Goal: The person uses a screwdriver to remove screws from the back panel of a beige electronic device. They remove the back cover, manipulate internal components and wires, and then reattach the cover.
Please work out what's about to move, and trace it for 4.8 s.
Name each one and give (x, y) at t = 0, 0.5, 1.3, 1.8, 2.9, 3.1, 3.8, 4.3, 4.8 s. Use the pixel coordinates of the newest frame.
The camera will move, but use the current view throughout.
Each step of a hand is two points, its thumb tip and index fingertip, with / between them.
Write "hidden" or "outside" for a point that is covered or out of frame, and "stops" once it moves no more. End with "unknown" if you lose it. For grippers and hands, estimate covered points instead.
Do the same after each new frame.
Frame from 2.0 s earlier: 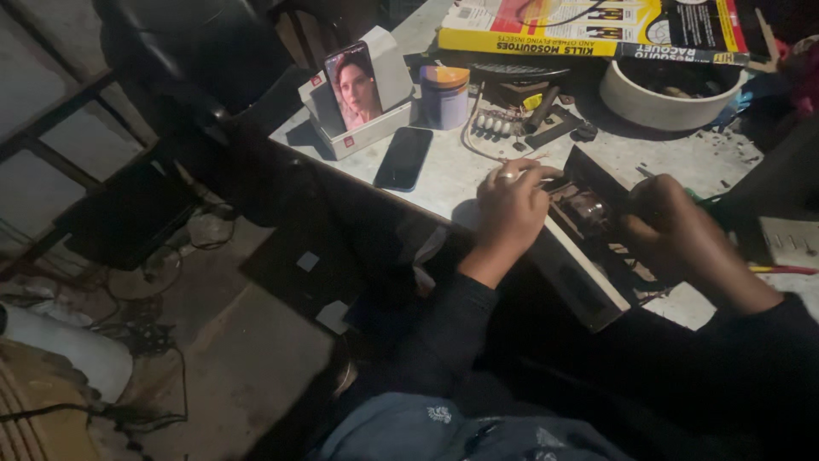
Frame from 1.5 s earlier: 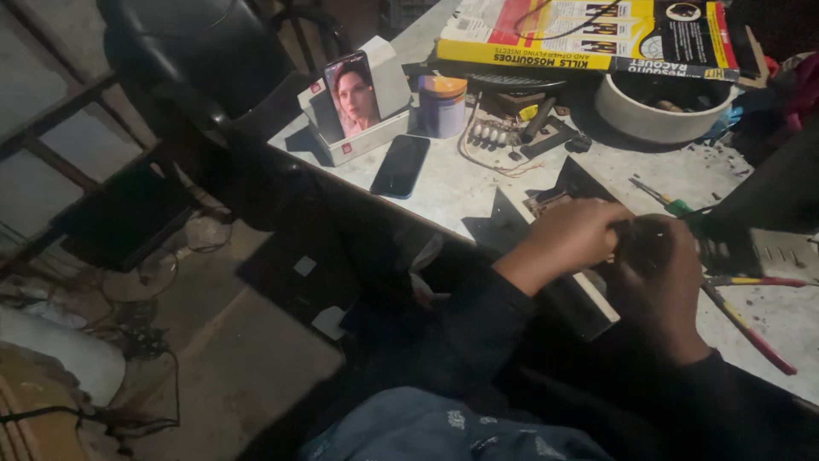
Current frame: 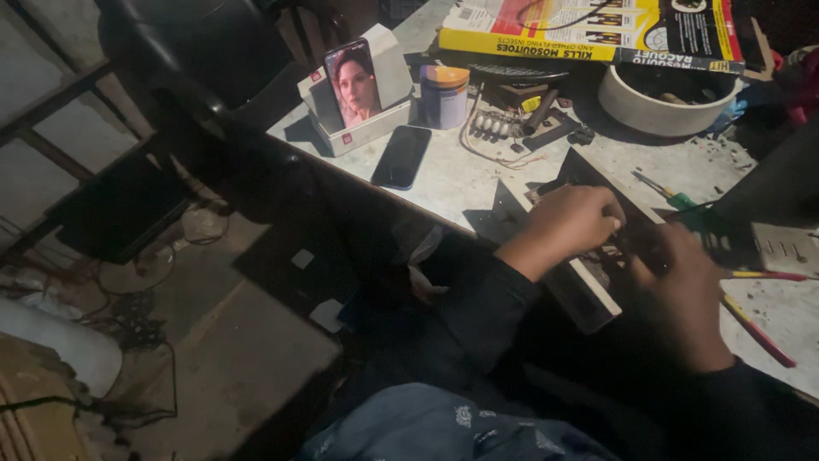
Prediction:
beige open electronic device: (576, 243) (576, 244) (577, 245) (596, 231) (563, 179) stops
left hand: (617, 224)/(616, 221) (622, 220)/(620, 215) (630, 212)/(621, 205) (652, 299)/(633, 261) (591, 244)/(582, 217) (585, 239)/(576, 219) (584, 232)/(571, 222) (593, 247)/(570, 213) (562, 246)/(574, 216)
right hand: (630, 260)/(643, 236) (633, 266)/(647, 230) (632, 260)/(647, 229) (687, 220)/(663, 212) (647, 231)/(639, 214) (654, 237)/(649, 216) (640, 224)/(614, 220) (609, 231)/(606, 220) (620, 235)/(611, 217)

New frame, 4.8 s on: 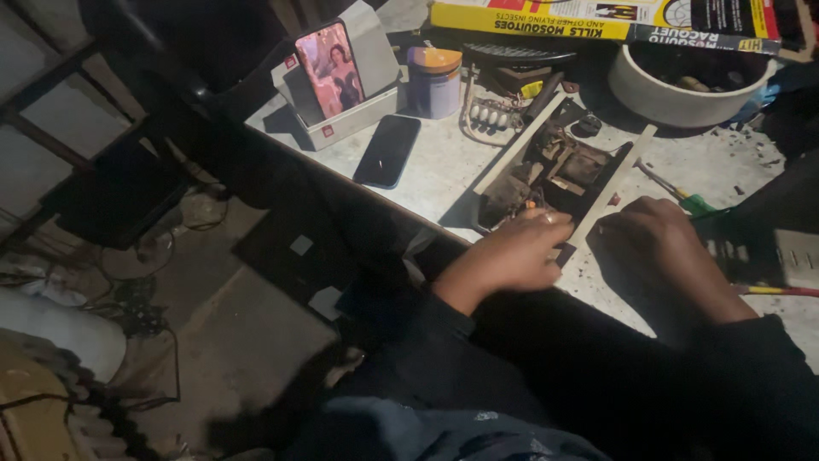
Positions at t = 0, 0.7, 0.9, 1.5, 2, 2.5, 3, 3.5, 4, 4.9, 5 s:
left hand: (554, 257)/(570, 223) (564, 238)/(578, 226) (558, 236)/(581, 222) (554, 233)/(575, 215) (559, 225)/(567, 220) (578, 218)/(579, 203) (565, 221)/(575, 202) (568, 220)/(577, 201) (585, 223)/(569, 216) (572, 224)/(567, 212) (582, 221)/(568, 212)
right hand: (621, 243)/(612, 223) (597, 239)/(609, 228) (601, 236)/(607, 225) (627, 229)/(631, 205) (611, 245)/(588, 211) (618, 242)/(598, 216) (622, 246)/(604, 218) (622, 246)/(606, 215) (617, 241)/(599, 216) stops

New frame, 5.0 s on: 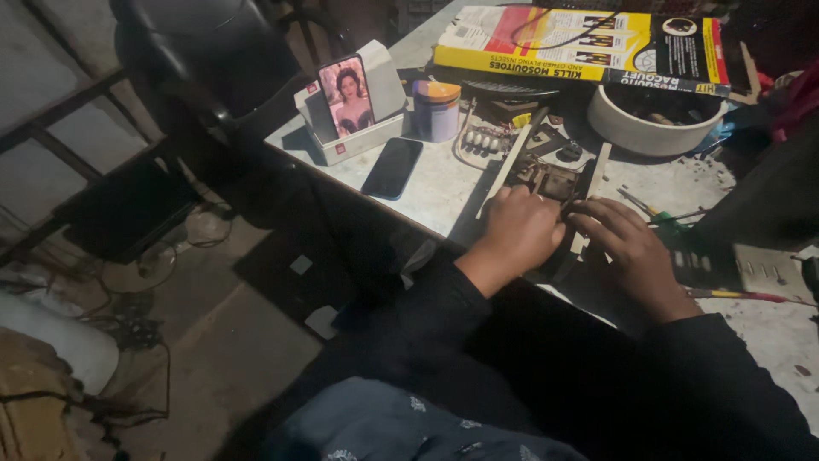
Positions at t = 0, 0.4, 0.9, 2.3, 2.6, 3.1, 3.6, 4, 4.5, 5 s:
beige open electronic device: (543, 192) (545, 192) (546, 192) (543, 193) (541, 191) (532, 191) (532, 190) (532, 190) (524, 202) (522, 209)
small green and yellow screwdriver: (651, 211) (651, 211) (651, 211) (651, 211) (651, 211) (651, 211) (651, 211) (651, 211) (651, 211) (634, 205)
thin black wire pieces: hidden hidden hidden (607, 232) hidden hidden hidden (610, 202) (617, 205) (628, 195)
left hand: (561, 227)/(549, 219) (551, 222)/(549, 220) (540, 245)/(540, 239) (583, 244)/(594, 199) (587, 254)/(583, 202) (552, 240)/(550, 199) (546, 258)/(530, 226) (538, 258)/(527, 244) (526, 280)/(516, 257) (507, 308)/(499, 275)
right hand: (593, 245)/(572, 216) (593, 246)/(575, 216) (598, 249)/(579, 215) (618, 258)/(628, 246) (598, 265)/(595, 234) (699, 220)/(694, 209) (651, 203)/(717, 160) (624, 214)/(630, 207) (648, 202)/(667, 177) (639, 199)/(645, 176)

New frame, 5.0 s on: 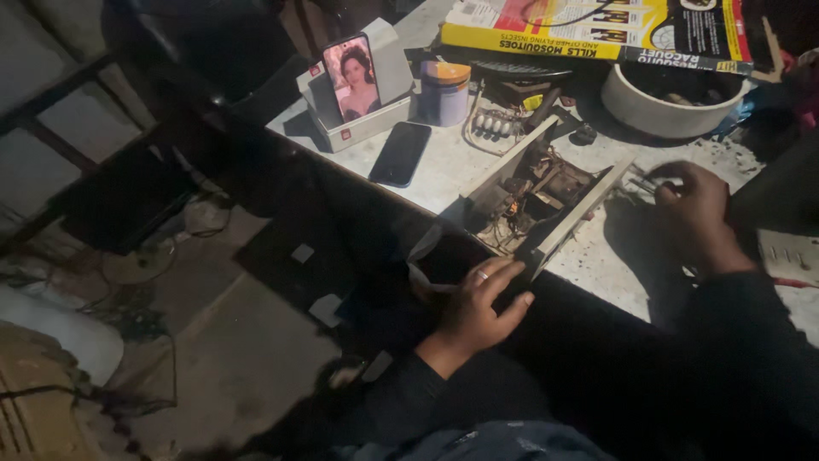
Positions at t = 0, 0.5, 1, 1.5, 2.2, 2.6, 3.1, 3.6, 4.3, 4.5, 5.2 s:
beige open electronic device: (543, 196) (537, 197) (540, 197) (538, 194) (565, 204) (576, 206) (592, 207) (590, 207) (650, 215) (646, 200) (596, 197)
small green and yellow screwdriver: (653, 190) hidden hidden hidden (673, 196) stops
thin black wire pieces: (646, 179) (636, 175) (664, 174) (698, 172) stops
left hand: (528, 298)/(520, 265) (509, 308)/(506, 277) (508, 305)/(505, 277) (515, 305)/(512, 279) (540, 247)/(519, 182) (540, 263)/(519, 205) (545, 322)/(556, 306) (531, 314)/(540, 297) (540, 242)/(564, 184) (591, 234)/(596, 153) (593, 238)/(624, 147)
right hand: (658, 183)/(665, 160) (646, 152)/(656, 150) (635, 160)/(643, 167) (660, 148)/(654, 137) (618, 268)/(617, 225) (631, 262)/(638, 211) (667, 274)/(697, 243) (573, 306)/(599, 281) (672, 272)/(683, 249) (727, 220)/(722, 197) (710, 261)/(720, 220)

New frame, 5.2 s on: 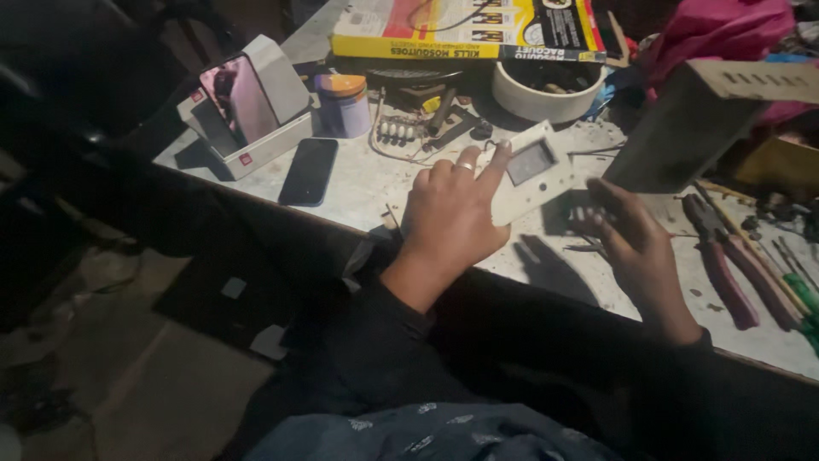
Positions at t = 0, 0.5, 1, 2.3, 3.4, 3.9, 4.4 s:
beige open electronic device: (499, 186) (486, 185) (472, 188) (467, 194) (492, 190) (490, 186) (486, 184)
left hand: (500, 225)/(509, 139) (493, 221)/(498, 141) (478, 244)/(480, 151) (468, 237)/(446, 162) (493, 238)/(471, 154) (487, 231)/(470, 148) (483, 228)/(466, 147)
right hand: (600, 227)/(601, 190) (648, 269)/(643, 248) (652, 290)/(652, 278) (730, 262)/(745, 242) unknown

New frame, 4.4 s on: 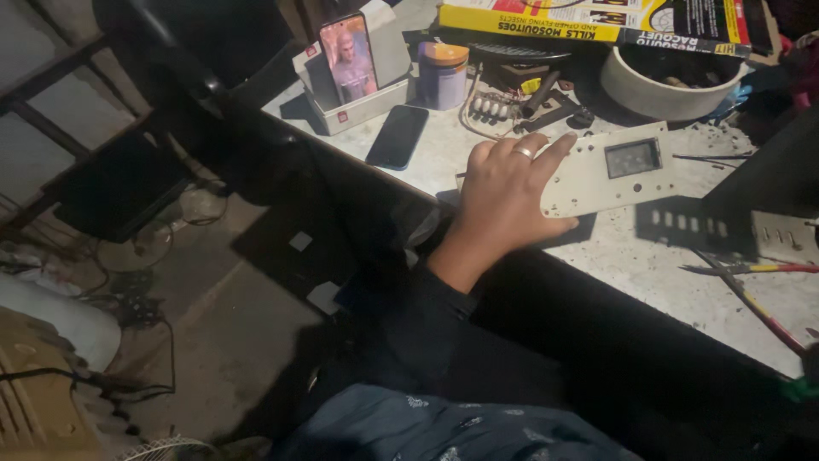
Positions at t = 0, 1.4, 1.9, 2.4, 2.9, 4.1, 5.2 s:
beige open electronic device: (580, 179) (582, 185) (584, 206) (567, 226) (565, 221) (556, 219) (557, 212)
long green-handled screwdriver: hidden (536, 381) (617, 336) (638, 341) (622, 338) (605, 324) (607, 314)
left hand: (570, 225)/(570, 134) (572, 230)/(574, 137) (578, 249)/(579, 162) (548, 265)/(581, 236) (583, 275)/(588, 229) (602, 261)/(576, 238) (606, 257)/(583, 230)
right hand: (762, 316)/(769, 323) (535, 389)/(528, 379) (630, 362)/(626, 329) (652, 355)/(645, 332) (635, 355)/(623, 336) (608, 342)/(602, 319) (609, 333)/(613, 309)

